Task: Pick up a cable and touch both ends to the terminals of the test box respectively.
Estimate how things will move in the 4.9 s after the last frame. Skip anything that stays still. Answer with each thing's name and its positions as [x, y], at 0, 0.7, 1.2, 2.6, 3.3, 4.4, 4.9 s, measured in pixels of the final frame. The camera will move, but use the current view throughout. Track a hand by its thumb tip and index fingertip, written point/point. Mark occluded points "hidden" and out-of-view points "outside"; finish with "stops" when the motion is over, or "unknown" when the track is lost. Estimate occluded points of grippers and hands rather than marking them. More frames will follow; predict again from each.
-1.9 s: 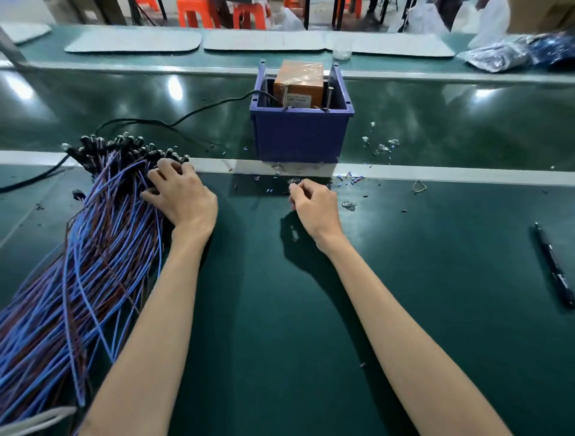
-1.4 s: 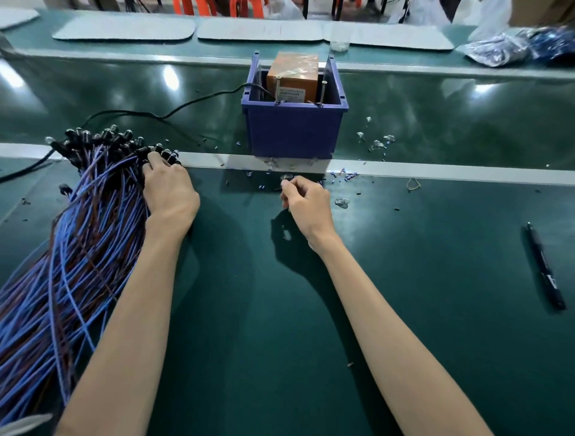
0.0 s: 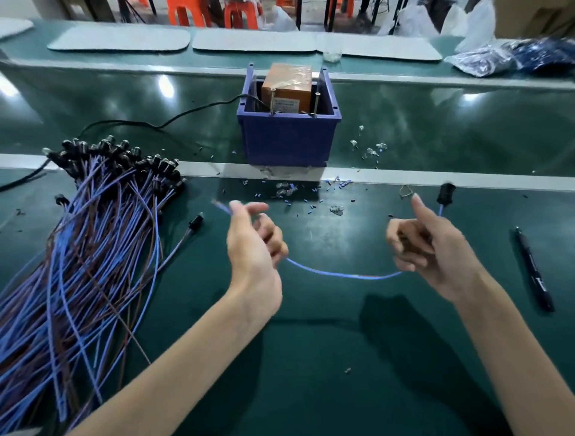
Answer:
blue and brown cable with bulb socket: [346, 275] [341, 323] [334, 334] [352, 247] [332, 196] [332, 204] [330, 203]
left hand: [238, 199]/[267, 210] [317, 235]/[340, 240] [315, 238]/[334, 235] [264, 93]/[254, 97] [256, 134]/[260, 120] [261, 138]/[266, 125] [249, 131]/[253, 120]
right hand: [410, 196]/[428, 248] [350, 225]/[320, 235] [305, 267]/[299, 236] [379, 153]/[375, 156] [350, 131]/[346, 121] [334, 129]/[327, 119] [334, 130]/[327, 120]

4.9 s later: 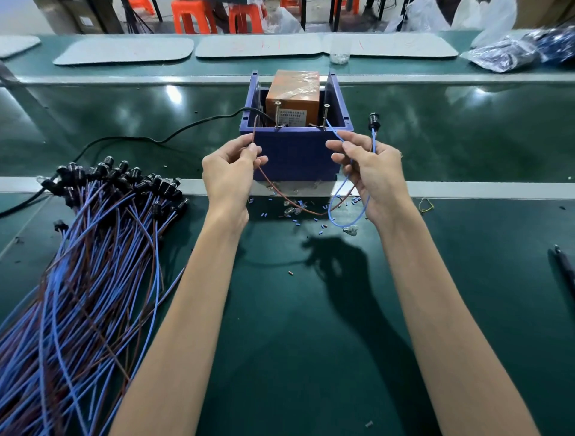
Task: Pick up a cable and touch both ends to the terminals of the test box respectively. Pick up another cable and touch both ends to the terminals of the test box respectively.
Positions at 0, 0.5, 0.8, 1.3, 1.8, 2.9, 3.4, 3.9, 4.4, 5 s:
blue and brown cable with bulb socket: [342, 226] [342, 228] [340, 228] [341, 228] [342, 229] [337, 227] [337, 229] [352, 234] [418, 210] [478, 189]
blue and brown cable with bulb socket: [165, 295] [165, 295] [165, 295] [165, 295] [165, 295] [165, 295] [165, 295] [165, 295] [163, 296] [182, 287]
left hand: [252, 149]/[255, 137] [263, 156]/[268, 141] [262, 156]/[267, 141] [264, 157]/[269, 142] [264, 157]/[269, 143] [265, 157]/[270, 141] [267, 159]/[272, 144] [286, 173]/[293, 163] [213, 255]/[200, 238] [238, 234]/[231, 223]
right hand: [345, 145]/[337, 135] [341, 146]/[334, 135] [342, 147]/[334, 136] [344, 148]/[335, 137] [342, 150]/[334, 138] [345, 149]/[339, 138] [342, 151]/[332, 140] [352, 145]/[337, 147] unknown

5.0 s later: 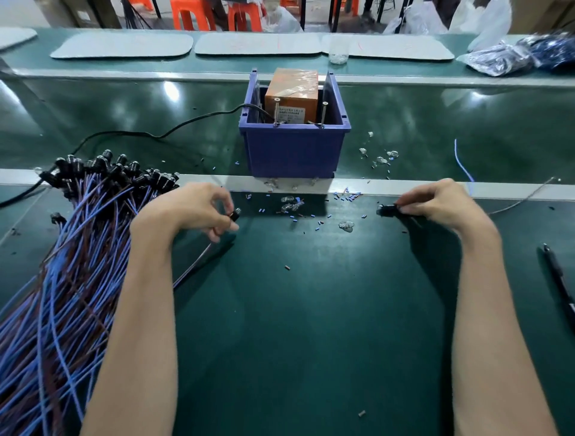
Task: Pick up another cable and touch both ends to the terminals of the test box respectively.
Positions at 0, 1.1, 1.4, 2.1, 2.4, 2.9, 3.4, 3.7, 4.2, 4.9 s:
blue and brown cable with bulb socket: [471, 187] [431, 207] stops
blue and brown cable with bulb socket: [180, 280] [326, 179] [348, 199] [372, 239] [364, 236] [367, 225] [377, 186] [367, 189] [337, 225] [326, 225]
left hand: [236, 229]/[230, 218] [272, 166]/[301, 171] [266, 151]/[288, 147] [343, 174]/[354, 183] [326, 176]/[335, 184] [290, 152]/[300, 152] [256, 146]/[259, 135] [256, 152]/[258, 138] [258, 155]/[258, 140] [257, 157]/[264, 142]
right hand: [401, 217]/[397, 208] [399, 107]/[375, 152] [412, 104]/[390, 142] [340, 153]/[336, 156] [332, 156]/[328, 163] [352, 131]/[340, 131] [375, 152]/[356, 135] [370, 148]/[361, 138] [340, 144]/[342, 135] [333, 147]/[329, 132]

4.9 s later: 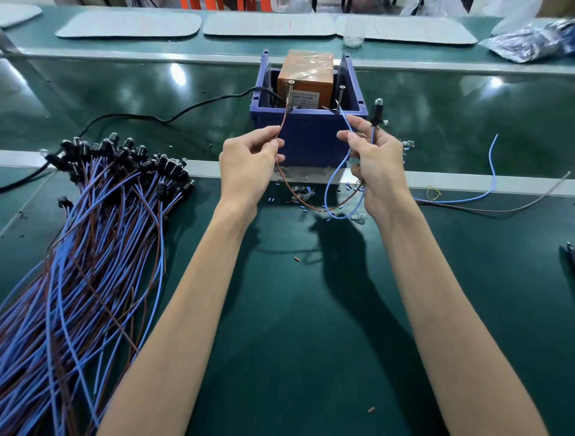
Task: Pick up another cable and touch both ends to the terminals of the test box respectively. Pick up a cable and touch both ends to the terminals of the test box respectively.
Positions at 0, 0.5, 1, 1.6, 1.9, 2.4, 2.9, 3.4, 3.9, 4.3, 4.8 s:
blue and brown cable with bulb socket: [340, 217] [342, 216] [345, 217] [344, 218] [344, 219] [358, 214] [572, 150] [438, 177] [448, 186] [446, 192] [446, 192]
blue and brown cable with bulb socket: hidden hidden hidden hidden hidden hidden hidden hidden hidden [220, 250] [284, 196]
left hand: [269, 144]/[276, 128] [271, 144]/[281, 129] [271, 145]/[285, 129] [273, 146]/[284, 130] [273, 146]/[283, 131] [295, 164]/[301, 157] [238, 179]/[227, 170] [199, 193]/[192, 170] [171, 191]/[191, 177] [266, 150]/[251, 135] [322, 158]/[322, 143]
right hand: [349, 135]/[346, 119] [353, 136]/[347, 119] [353, 138]/[348, 120] [353, 137]/[348, 121] [354, 138]/[348, 123] [373, 124]/[359, 131] [500, 91]/[467, 68] [380, 201]/[374, 185] [374, 204]/[375, 189] [333, 171]/[327, 151] [352, 117]/[351, 116]

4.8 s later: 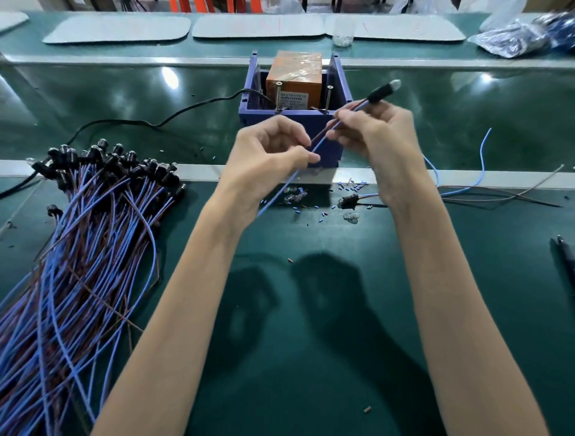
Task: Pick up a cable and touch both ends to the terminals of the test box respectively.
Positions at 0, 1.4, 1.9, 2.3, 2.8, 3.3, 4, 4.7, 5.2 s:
blue and brown cable with bulb socket: [274, 198] [361, 233] [341, 231] [336, 230] [336, 196] stops
left hand: [310, 159]/[309, 144] [336, 153]/[349, 174] [308, 149]/[320, 183] [297, 143]/[319, 162] [257, 133]/[262, 124] [260, 140]/[248, 117] [262, 144]/[266, 135] stops
right hand: [339, 117]/[339, 115] [346, 112]/[338, 131] [314, 141]/[319, 141] [304, 145]/[313, 144] [353, 118]/[350, 116] [358, 133]/[353, 115] [358, 135]/[350, 117] [351, 137]/[341, 120] [351, 135]/[340, 121]

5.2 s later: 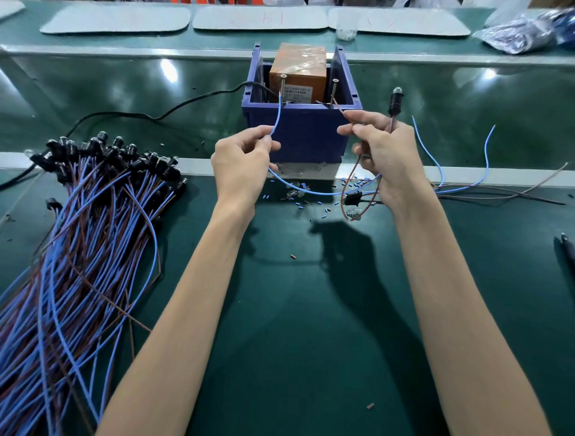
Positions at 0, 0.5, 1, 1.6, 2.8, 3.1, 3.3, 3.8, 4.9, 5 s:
blue and brown cable with bulb socket: [340, 193] [340, 194] [340, 195] [338, 194] [432, 184] [554, 137] [524, 123] [476, 173] [473, 164] [473, 164]
left hand: [261, 139]/[273, 128] [262, 140]/[275, 129] [264, 140]/[276, 129] [263, 138]/[275, 126] [215, 175]/[194, 169] [218, 183]/[199, 169] [215, 177]/[197, 162] [207, 177]/[191, 163] [327, 154]/[330, 142] [328, 147]/[332, 134]
right hand: [356, 130]/[345, 115] [357, 131]/[345, 116] [355, 130]/[343, 116] [355, 130]/[341, 118] [393, 75]/[394, 59] [402, 47]/[387, 8] [358, 123]/[346, 117] [365, 196]/[355, 183] [303, 176]/[288, 165] [312, 163]/[295, 157]

